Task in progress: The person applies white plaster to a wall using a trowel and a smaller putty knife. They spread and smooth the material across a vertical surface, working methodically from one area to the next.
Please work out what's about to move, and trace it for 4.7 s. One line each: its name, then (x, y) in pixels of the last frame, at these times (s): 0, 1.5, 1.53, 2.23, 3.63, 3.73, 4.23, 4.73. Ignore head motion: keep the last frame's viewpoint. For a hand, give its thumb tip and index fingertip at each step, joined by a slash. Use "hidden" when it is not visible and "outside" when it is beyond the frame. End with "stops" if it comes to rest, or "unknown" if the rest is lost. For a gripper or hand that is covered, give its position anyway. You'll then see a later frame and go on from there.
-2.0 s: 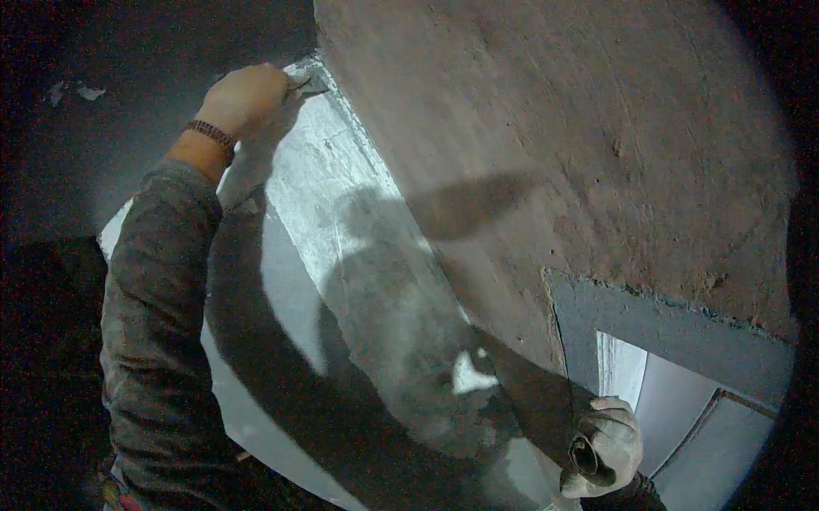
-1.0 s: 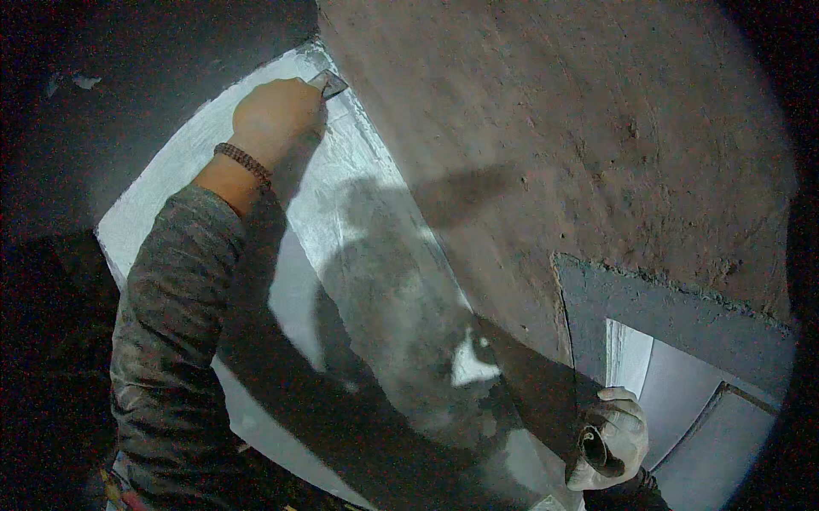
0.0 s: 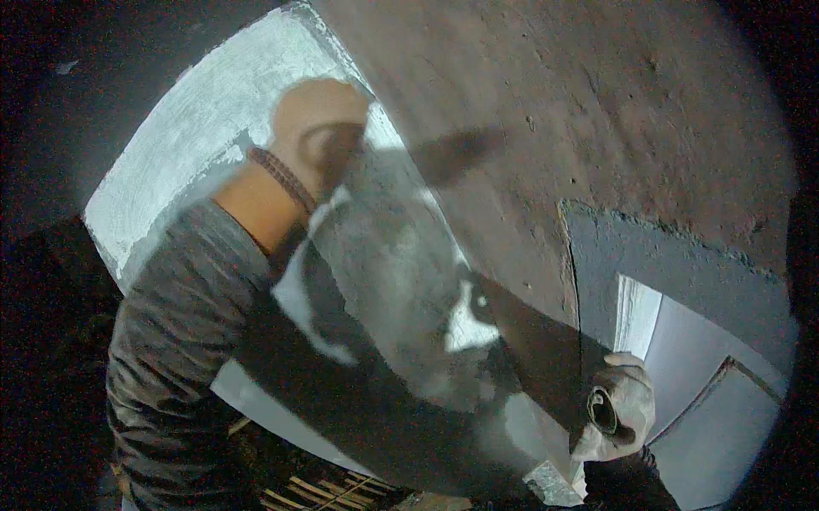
metal putty knife: (365, 102) (346, 105) (341, 110) (342, 106) (392, 149) (414, 202) (271, 317) (261, 345)
rolled reddish sandpaper: (603, 410) (594, 403) (594, 402) (592, 401) (594, 380) (591, 375) (505, 375) (395, 200)
left hand: (345, 121)/(337, 123) (318, 122)/(319, 113) (315, 125)/(317, 116) (320, 123)/(340, 93) (369, 173)/(364, 174) (386, 220)/(382, 220) (279, 316)/(266, 281) (268, 334)/(252, 305)
right hand: (546, 444)/(586, 394) (548, 439)/(595, 390) (555, 435)/(593, 392) (577, 421)/(592, 396) (579, 393)/(596, 369) (582, 388)/(596, 366) (517, 389)/(513, 364) (423, 234)/(407, 209)

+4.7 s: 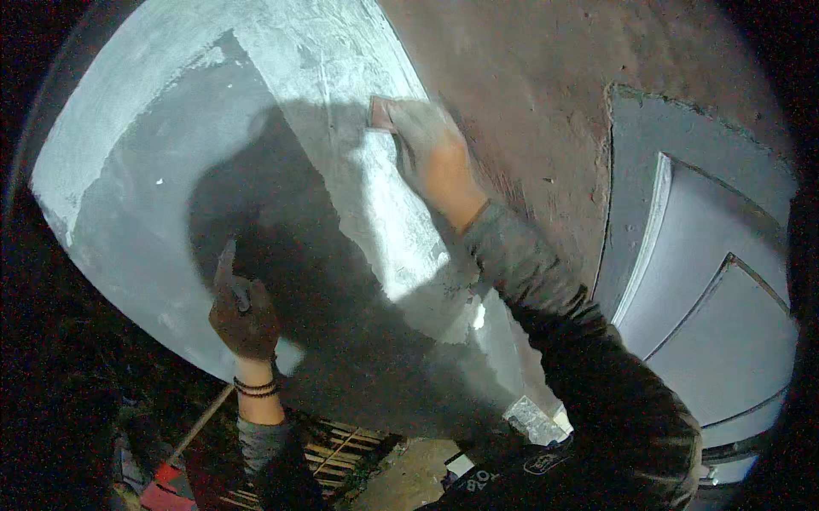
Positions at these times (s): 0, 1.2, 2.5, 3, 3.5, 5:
metal putty knife: (241, 294) (221, 327) (312, 337) (321, 318) (298, 318) (438, 314)
rolled reddish sandpaper: (385, 115) (473, 230) outside outside outside (402, 360)
left hand: (247, 279)/(226, 247) (247, 293)/(242, 278) (306, 312)/(296, 290) (316, 313)/(293, 281) (310, 311)/(288, 282) (405, 382)/(400, 359)
right hand: (414, 150)/(399, 123) (475, 250)/(475, 227) outside (368, 6)/outside (352, 18)/(334, 9) (452, 359)/(457, 358)

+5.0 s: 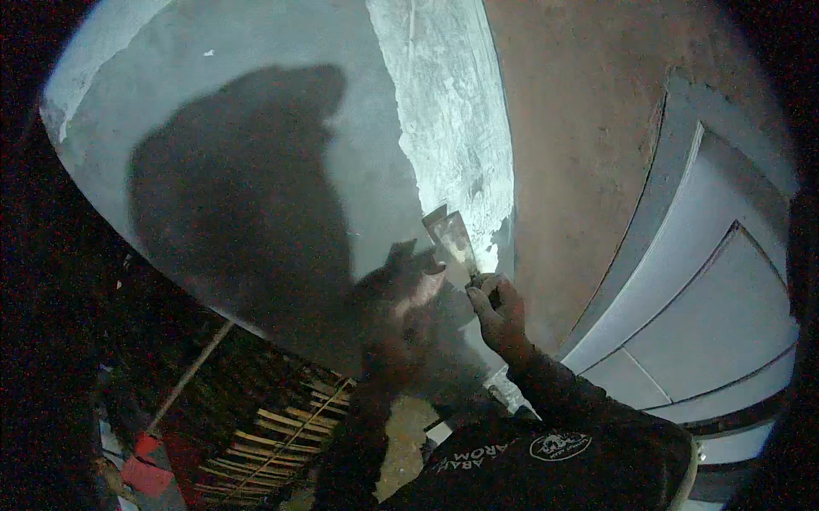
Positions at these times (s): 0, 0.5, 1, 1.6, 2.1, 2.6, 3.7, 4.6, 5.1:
metal putty knife: (459, 248) (439, 231) (442, 246) (443, 223) (442, 210) (434, 163) (440, 85) (416, 16) outside
rolled reddish sandpaper: (424, 289) (315, 180) (327, 183) (326, 181) (335, 179) (339, 182) (355, 168) (354, 171) (364, 164)
left hand: (425, 313)/(421, 288) (278, 207)/(303, 170) (298, 211)/(312, 168) (294, 208)/(307, 170) (302, 206)/(315, 169) (312, 211)/(319, 177) (329, 194)/(337, 159) (335, 195)/(341, 161) (345, 188)/(350, 156)
right hand: (470, 295)/(475, 295) (460, 276)/(455, 247) (459, 285)/(448, 254) (456, 272)/(449, 238) (460, 253)/(450, 216) (457, 230)/(448, 193) (469, 141)/(453, 116) (454, 63)/(434, 42) (449, 35)/(433, 16)

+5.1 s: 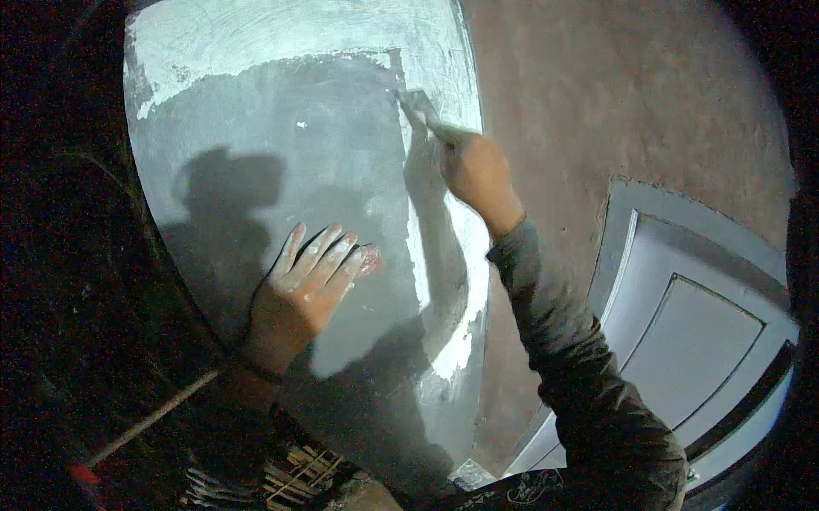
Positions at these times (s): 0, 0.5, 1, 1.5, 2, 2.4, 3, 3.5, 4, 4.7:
metal putty knife: (424, 112) (398, 82) (407, 94) (400, 93) (398, 97) (414, 171) (405, 119) (395, 113) (402, 105) (388, 74)
rolled reddish sandpaper: (366, 261) (344, 274) (349, 273) (350, 270) stops
left hand: (345, 281)/(355, 251) (325, 295)/(334, 266) (329, 294)/(336, 265) (328, 293)/(338, 262) (327, 291)/(340, 261) (327, 291)/(336, 261) (330, 290)/(337, 260) (330, 289)/(339, 260) stops
right hand: (446, 152)/(435, 133) (423, 122)/(407, 104) (426, 124)/(414, 110) (424, 121)/(415, 109) (419, 115)/(410, 105) (433, 214)/(426, 198) (429, 166)/(418, 146) (418, 151)/(414, 139) (427, 136)/(415, 116) (412, 122)/(406, 103)

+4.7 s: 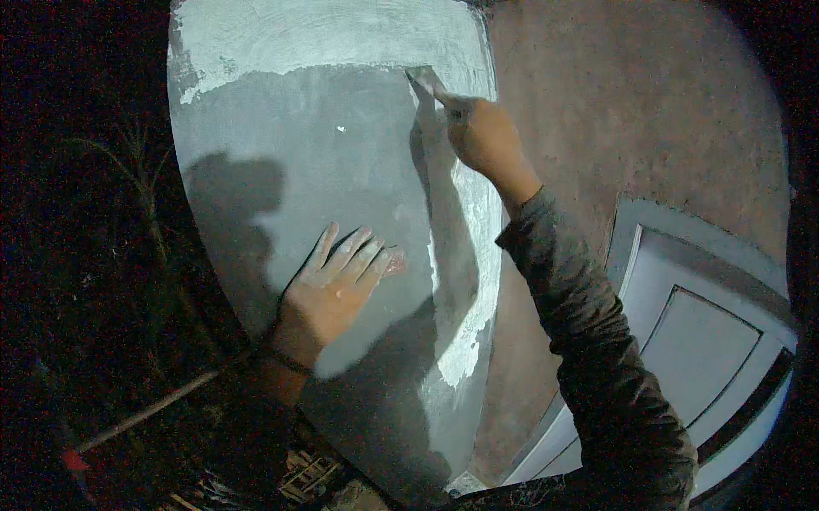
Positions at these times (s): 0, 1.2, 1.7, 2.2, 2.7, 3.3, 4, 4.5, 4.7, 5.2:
metal putty knife: (430, 84) (435, 126) (447, 270) (430, 89) (441, 235) (437, 192) (420, 87) (442, 263) (434, 144) (420, 88)
right hand: (451, 130)/(444, 112) (458, 167)/(449, 152) (464, 304)/(453, 277) (452, 124)/(443, 109) (461, 282)/(449, 254) (458, 230)/(448, 208) (439, 129)/(436, 107) (460, 297)/(453, 281) (459, 181)/(450, 166) (447, 135)/(439, 122)

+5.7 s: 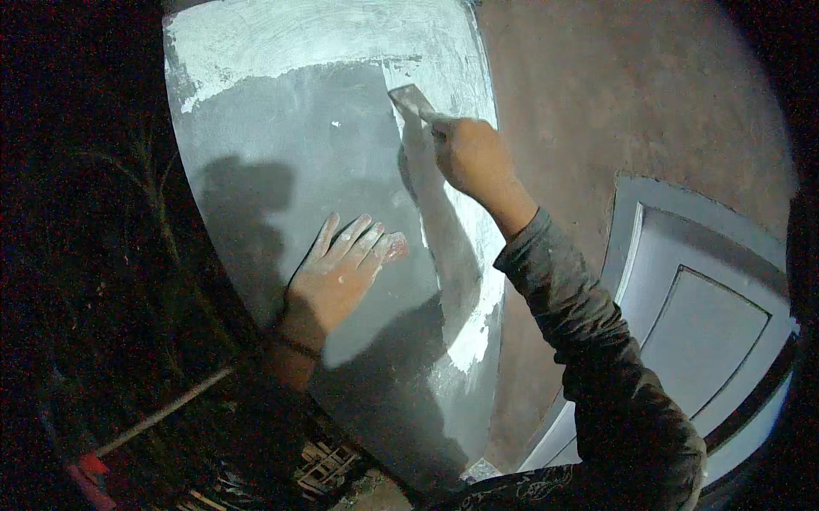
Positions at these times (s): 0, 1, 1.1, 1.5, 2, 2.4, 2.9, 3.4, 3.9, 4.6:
metal putty knife: (416, 105) (549, 181) (578, 206) (580, 251) (588, 265) (597, 265) (598, 279) (611, 278) stops
rolled reddish sandpaper: (394, 245) (371, 178) (374, 113) (390, 48) (378, 47) (373, 46) (348, 42) (366, 71) (369, 33) (384, 74)
left hand: (374, 266)/(388, 239) (351, 203)/(353, 176) (357, 145)/(364, 119) (385, 70)/(382, 46) (379, 66)/(361, 42) (382, 65)/(351, 55) (362, 51)/(328, 53) (378, 74)/(345, 86) (384, 39)/(365, 33) (390, 78)/(372, 70)
right hand: (442, 132)/(432, 121) (569, 219)/(561, 188) (590, 250)/(587, 212) (588, 282)/(589, 254) (590, 278)/(595, 267) (595, 279)/(602, 266) (596, 292)/(596, 279) (599, 290)/(615, 269) (603, 298)/(613, 279) (604, 293)/(610, 278)

